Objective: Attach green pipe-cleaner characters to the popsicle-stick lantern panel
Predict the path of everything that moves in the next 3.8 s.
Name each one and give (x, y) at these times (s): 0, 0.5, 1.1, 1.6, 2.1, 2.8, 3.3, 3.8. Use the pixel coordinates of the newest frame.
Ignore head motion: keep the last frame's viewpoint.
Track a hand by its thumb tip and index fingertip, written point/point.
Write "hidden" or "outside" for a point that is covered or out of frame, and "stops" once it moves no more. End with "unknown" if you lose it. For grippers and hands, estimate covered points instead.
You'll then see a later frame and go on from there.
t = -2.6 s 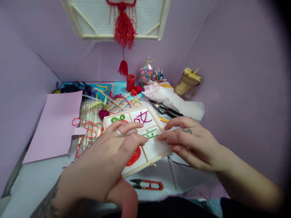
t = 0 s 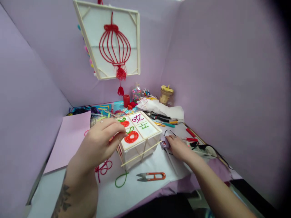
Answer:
lilac hot glue gun: (166, 144) (177, 135) (186, 118) (185, 120) (174, 118) (158, 118) hidden hidden
short green pipe-cleaner piece: (145, 128) (145, 128) (145, 128) (145, 128) (136, 122) (139, 122) stops
left hand: (123, 132)/(125, 134) (135, 138)/(137, 125) (143, 125)/(146, 122) (143, 125)/(146, 121) (130, 121)/(129, 116) (132, 123)/(131, 118) stops
right hand: (172, 145)/(166, 139) (178, 142)/(173, 136) (176, 123)/(173, 124) (175, 128)/(172, 125) (172, 124)/(170, 131) (153, 120)/(162, 129) unknown

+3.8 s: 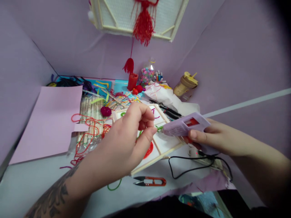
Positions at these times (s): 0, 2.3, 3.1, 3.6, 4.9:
lilac hot glue gun: hidden hidden (179, 139) (166, 140) (170, 141)
left hand: (150, 127)/(151, 123) (150, 129)/(152, 125) (156, 128)/(159, 130) (162, 126)/(164, 127) (163, 127)/(165, 125)

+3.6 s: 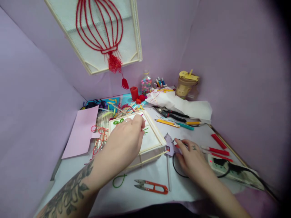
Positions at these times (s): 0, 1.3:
right hand: (179, 151)/(176, 140) (176, 154)/(172, 145)

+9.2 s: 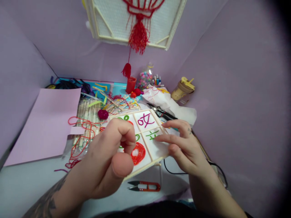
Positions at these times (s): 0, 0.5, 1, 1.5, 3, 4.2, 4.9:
orange thread snips: (145, 186) (145, 186) (145, 186) (145, 186) (161, 133) (159, 132) (159, 131)
right hand: (169, 145)/(157, 141) (169, 144)/(157, 141) (203, 138)/(193, 136) (172, 171)/(171, 167) (160, 134)/(168, 133) (160, 132)/(169, 133) (160, 131)/(168, 132)

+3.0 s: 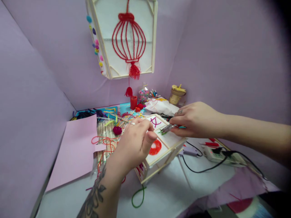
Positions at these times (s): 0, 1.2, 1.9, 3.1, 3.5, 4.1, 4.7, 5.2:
orange thread snips: (170, 128) (168, 128) (168, 128) (167, 128) (191, 113) (192, 126) (204, 140) (204, 141)
left hand: (158, 134)/(153, 138) (156, 133)/(152, 137) (156, 133)/(151, 136) (155, 133)/(150, 137) (153, 129)/(150, 132) (157, 128)/(159, 132) (160, 128)/(160, 133) (158, 132)/(158, 136)
right hand: (169, 129)/(176, 128) (169, 128)/(177, 128) (169, 127)/(176, 127) (170, 127)/(177, 127) (181, 119)/(181, 117) (193, 125)/(184, 124) (205, 150)/(193, 137) (205, 152)/(191, 137)

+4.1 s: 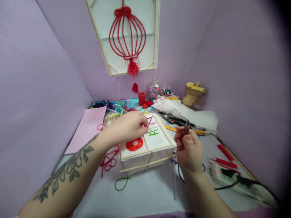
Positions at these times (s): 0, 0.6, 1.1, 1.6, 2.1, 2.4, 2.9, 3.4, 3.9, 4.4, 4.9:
orange thread snips: (184, 133) (185, 151) (185, 153) stops
left hand: (145, 128)/(146, 131) (146, 128)/(146, 133) (144, 131)/(143, 135) (144, 127)/(141, 131) (144, 129)/(143, 133) (144, 129)/(141, 133) (145, 127)/(140, 133) (143, 126)/(139, 131) (128, 104)/(129, 107) (109, 120)/(109, 120) (145, 150)/(147, 134)
right hand: (185, 132)/(178, 129) (184, 162)/(177, 144) (182, 163)/(174, 145) (182, 164)/(173, 145) stops

